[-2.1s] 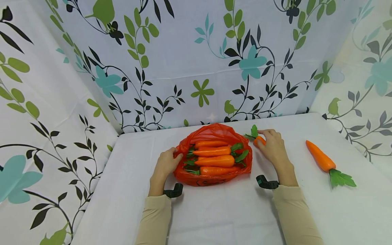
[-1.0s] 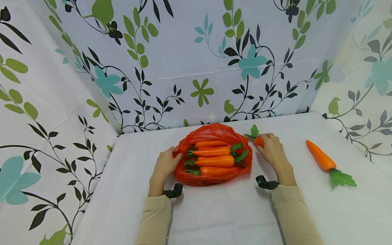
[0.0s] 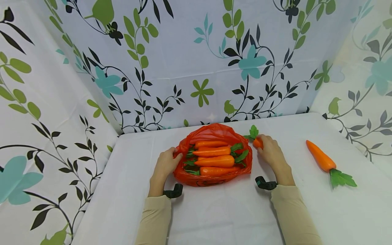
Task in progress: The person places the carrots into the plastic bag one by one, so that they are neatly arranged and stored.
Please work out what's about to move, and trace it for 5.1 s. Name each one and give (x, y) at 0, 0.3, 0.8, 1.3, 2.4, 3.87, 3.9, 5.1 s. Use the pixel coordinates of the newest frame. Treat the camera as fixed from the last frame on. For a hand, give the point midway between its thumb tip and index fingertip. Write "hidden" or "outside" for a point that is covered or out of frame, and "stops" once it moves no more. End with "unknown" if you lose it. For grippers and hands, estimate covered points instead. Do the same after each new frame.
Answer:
orange carrot with green leaves: (261, 146) (261, 147) (263, 145) (266, 142) (256, 136) (225, 135) (225, 135) (210, 140)
right hand: (254, 143) (253, 143) (256, 139) (259, 132) (255, 124) (230, 127) (229, 128) (219, 137)

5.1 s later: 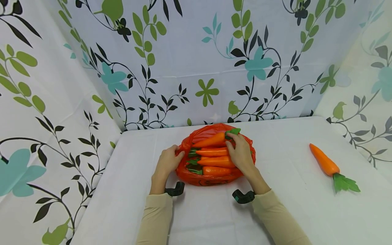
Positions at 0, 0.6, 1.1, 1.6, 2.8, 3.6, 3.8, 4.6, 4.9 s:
orange carrot with green leaves: (326, 163) (326, 163) (326, 163) (326, 163) (326, 163) (326, 163) (326, 163) (324, 163) (314, 162)
right hand: (223, 137) (223, 142) (226, 141) (236, 134) (279, 126) (303, 140) (307, 145) (308, 158) (304, 155)

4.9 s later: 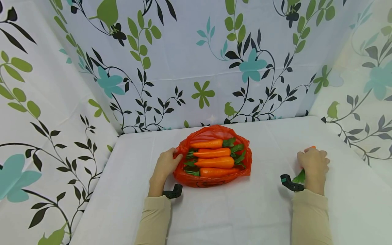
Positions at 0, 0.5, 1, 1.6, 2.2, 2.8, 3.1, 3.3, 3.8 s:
orange carrot with green leaves: (309, 161) (295, 158) (289, 154) (283, 148) (270, 134) (245, 134) (229, 139) (220, 143) hidden
right hand: (300, 155) (296, 152) (283, 154) (277, 149) (266, 135) (243, 135) (230, 139) (223, 143) unknown

